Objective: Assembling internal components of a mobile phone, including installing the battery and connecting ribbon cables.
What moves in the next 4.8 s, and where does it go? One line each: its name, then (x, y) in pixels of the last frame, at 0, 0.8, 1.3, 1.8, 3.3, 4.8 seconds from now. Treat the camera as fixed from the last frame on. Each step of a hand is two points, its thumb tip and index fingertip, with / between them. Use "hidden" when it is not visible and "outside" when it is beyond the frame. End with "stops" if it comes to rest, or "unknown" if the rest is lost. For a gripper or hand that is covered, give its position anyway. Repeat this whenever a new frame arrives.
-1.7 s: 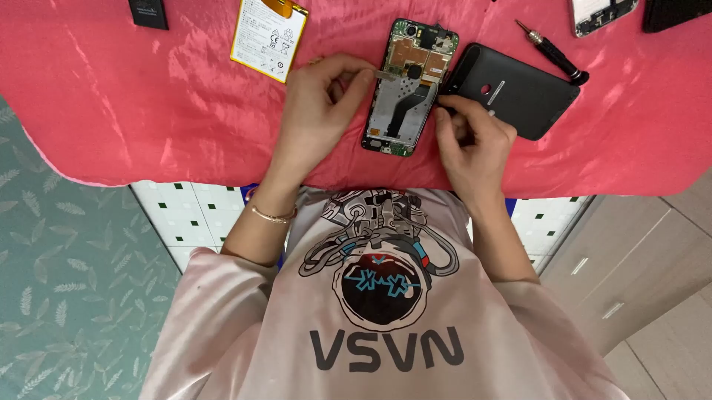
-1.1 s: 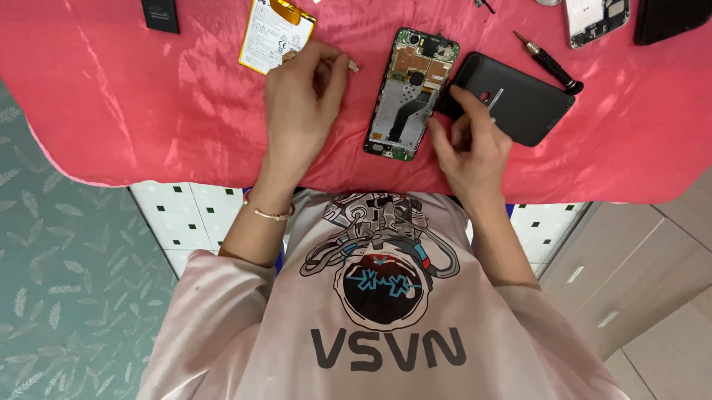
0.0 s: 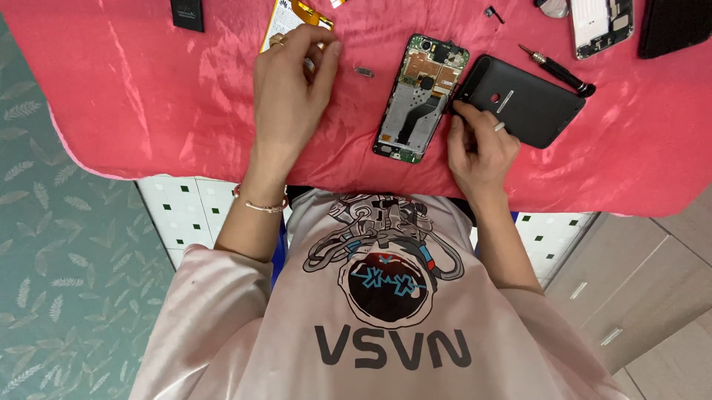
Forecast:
opened phone with green circuit boards: (421, 99) (421, 99) (421, 99) (421, 99) (421, 98) (409, 129)
left hand: (336, 44)/(334, 46) (362, 74)/(357, 68) (378, 67)/(373, 63) (380, 79)/(375, 72) (392, 122)/(385, 104) (376, 150)/(371, 129)
right hand: (458, 115)/(456, 105) (460, 115)/(455, 107) (462, 115)/(457, 107) (464, 114)/(457, 107) (441, 138)/(442, 120) (418, 134)/(418, 131)

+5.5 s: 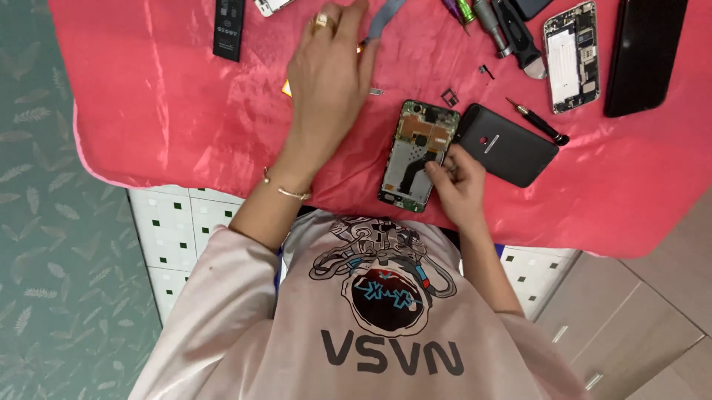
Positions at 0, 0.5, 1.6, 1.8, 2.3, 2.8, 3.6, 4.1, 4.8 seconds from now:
opened phone with green circuit boards: (418, 156) (420, 151) (421, 151) (421, 162) (409, 138) (403, 142) (407, 151) (422, 140) (408, 149)
white battery with yellow edges: (289, 86) (318, 80) (292, 99) (275, 90) (396, 166) (394, 163) (401, 171) (412, 162) (399, 172)
left hand: (373, 39)/outside (328, 90)/(291, 61) (279, 94)/(277, 93) (261, 89)/(255, 88) (385, 168)/(380, 152) (387, 161)/(373, 143) (400, 167)/(393, 148) (397, 182)/(394, 136) (393, 150)/(391, 132)
right hand: (430, 163)/(431, 163) (430, 161)/(447, 176) (435, 153)/(432, 156) (434, 163)/(436, 171) (427, 150)/(419, 140) (407, 158)/(410, 136) (404, 169)/(415, 140) (410, 168)/(429, 131) (399, 177)/(415, 148)

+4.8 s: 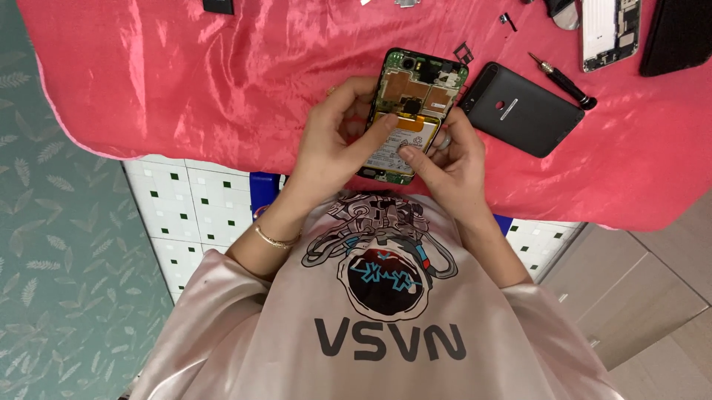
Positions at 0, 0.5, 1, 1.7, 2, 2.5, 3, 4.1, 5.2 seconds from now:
opened phone with green circuit boards: (413, 117) (417, 123) (411, 121) (392, 152) (399, 181) (413, 228) (392, 271) (391, 152) (431, 129)
white battery with yellow edges: (402, 143) (405, 151) (400, 148) (385, 177) (388, 207) (398, 250) (381, 288) (385, 175) (416, 152)
left hand: (395, 117)/(393, 96) (411, 128)/(404, 108) (395, 115)/(393, 111) (390, 136)/(373, 147) (394, 180)/(381, 186) (391, 243)/(386, 234) (376, 294)/(367, 281) (392, 139)/(369, 156) unknown
right hand: (402, 148)/(421, 115) (408, 124)/(421, 127) (406, 119)/(419, 125) (391, 146)/(401, 150) (392, 178)/(412, 193) (417, 225)/(429, 219) (395, 257)/(407, 249) (385, 143)/(404, 156) (423, 133)/(429, 114)

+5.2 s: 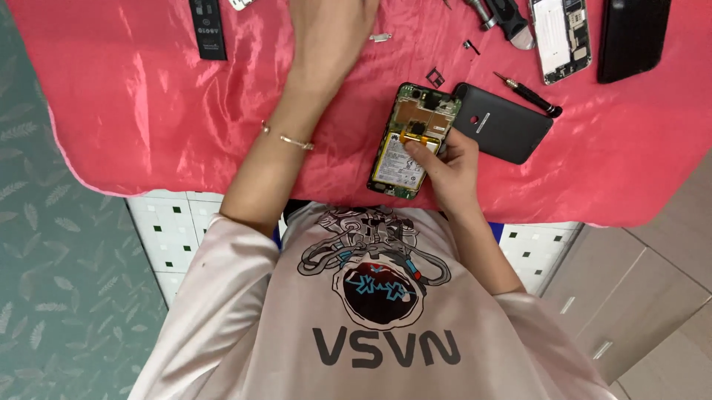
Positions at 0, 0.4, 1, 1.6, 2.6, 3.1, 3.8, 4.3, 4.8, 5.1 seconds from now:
opened phone with green circuit boards: (414, 141) (428, 122) (421, 85) (405, 87) (433, 84) (427, 81) (432, 78) (443, 72) (443, 86) (440, 89)
white battery with yellow edges: (403, 162) (414, 146) (417, 108) (420, 111) (429, 107) (424, 102) (429, 102) (438, 95) (439, 106) (436, 110)
black ribbon cable with orange ends: hidden hidden hidden (391, 129) (406, 110) (391, 122) (407, 113) (440, 80) (443, 78) (441, 84)
right hand: (408, 145)/(411, 128) (429, 129)/(429, 117) (424, 125)/(446, 63) (412, 160)/(436, 70) (416, 152)/(479, 69) (434, 163)/(477, 61) (423, 159)/(481, 59) (428, 153)/(489, 54) (429, 159)/(495, 57) (429, 162)/(492, 63)

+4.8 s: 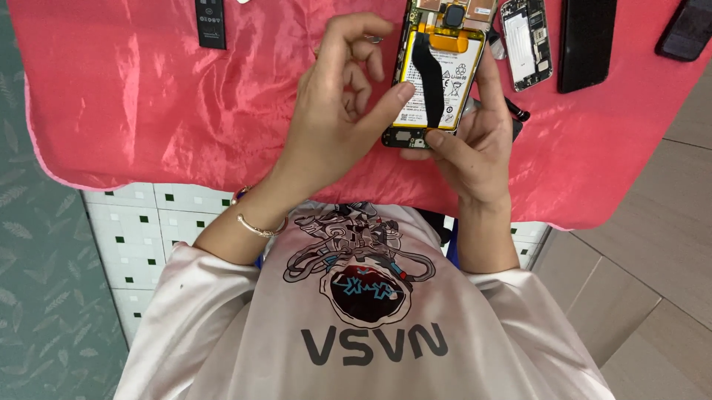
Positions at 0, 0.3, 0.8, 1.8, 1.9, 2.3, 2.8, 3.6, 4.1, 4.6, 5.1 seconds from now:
opened phone with green circuit boards: (443, 61) (439, 66) (441, 70) (408, 57) (401, 56) (407, 82) (413, 101) (428, 135) (427, 138) (444, 152) (445, 153)
white battery with yellow edges: (438, 80) (435, 85) (436, 87) (417, 71) (412, 73) (422, 103) (432, 118) (426, 127) (423, 133) (441, 157) (437, 161)
black ribbon cable with orange ends: (429, 80) (426, 85) (427, 87) (411, 82) (405, 88) (405, 112) (428, 113) hidden hidden hidden hidden
left hand: (407, 88)/(388, 36) (416, 104)/(414, 71) (420, 102)/(419, 72) (404, 99)/(382, 59) (378, 86)/(337, 43) (448, 112)/(458, 99) (444, 116)/(446, 57) (451, 144)/(412, 127) (443, 150)/(414, 126) (453, 167)/(420, 154) (455, 168)/(418, 155)
right hand: (426, 133)/(483, 48) (426, 138)/(480, 53) (429, 142)/(482, 53) (436, 128)/(452, 76) (437, 128)/(452, 77) (451, 133)/(458, 90) (468, 126)/(459, 85) (460, 118)/(465, 107) (457, 126)/(459, 110) (474, 149)/(455, 137) (470, 155)/(450, 141)

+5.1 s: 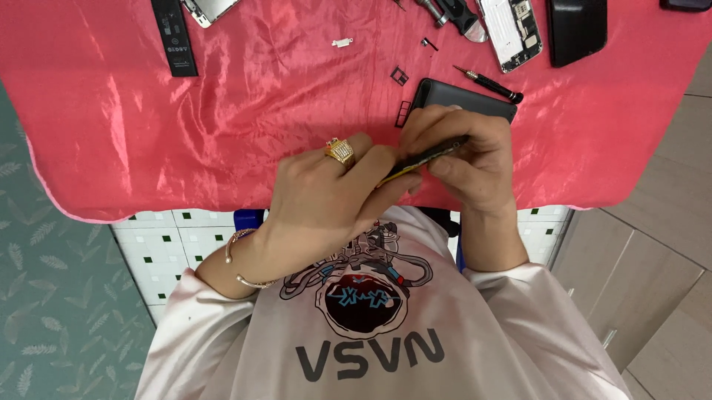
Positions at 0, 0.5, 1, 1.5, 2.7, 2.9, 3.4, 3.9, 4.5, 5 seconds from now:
opened phone with green circuit boards: (407, 164) (421, 180) (428, 188) (403, 158) (398, 139) (396, 140) (387, 142) (380, 144) (377, 140) (380, 148)
white battery with yellow edges: (400, 173) (398, 167) (395, 161) (392, 155) (386, 147) (392, 156) hidden hidden (379, 159) hidden
left hand: (419, 179)/(381, 168) (426, 182)/(384, 190) (364, 179)/(389, 198) (405, 163)/(399, 130) (400, 143)/(390, 127) (398, 141)/(388, 125) (391, 147)/(380, 131) (384, 145)/(376, 131) (387, 140)/(369, 124) (391, 148)/(387, 114)
right hand: (432, 165)/(413, 150) (449, 178)/(427, 165) (447, 183)/(428, 175) (428, 151)/(431, 144) (414, 155)/(412, 131) (412, 153)/(409, 131) (403, 158)/(404, 136) (397, 157)/(399, 137) (404, 152)/(399, 129) (408, 165)/(403, 143)

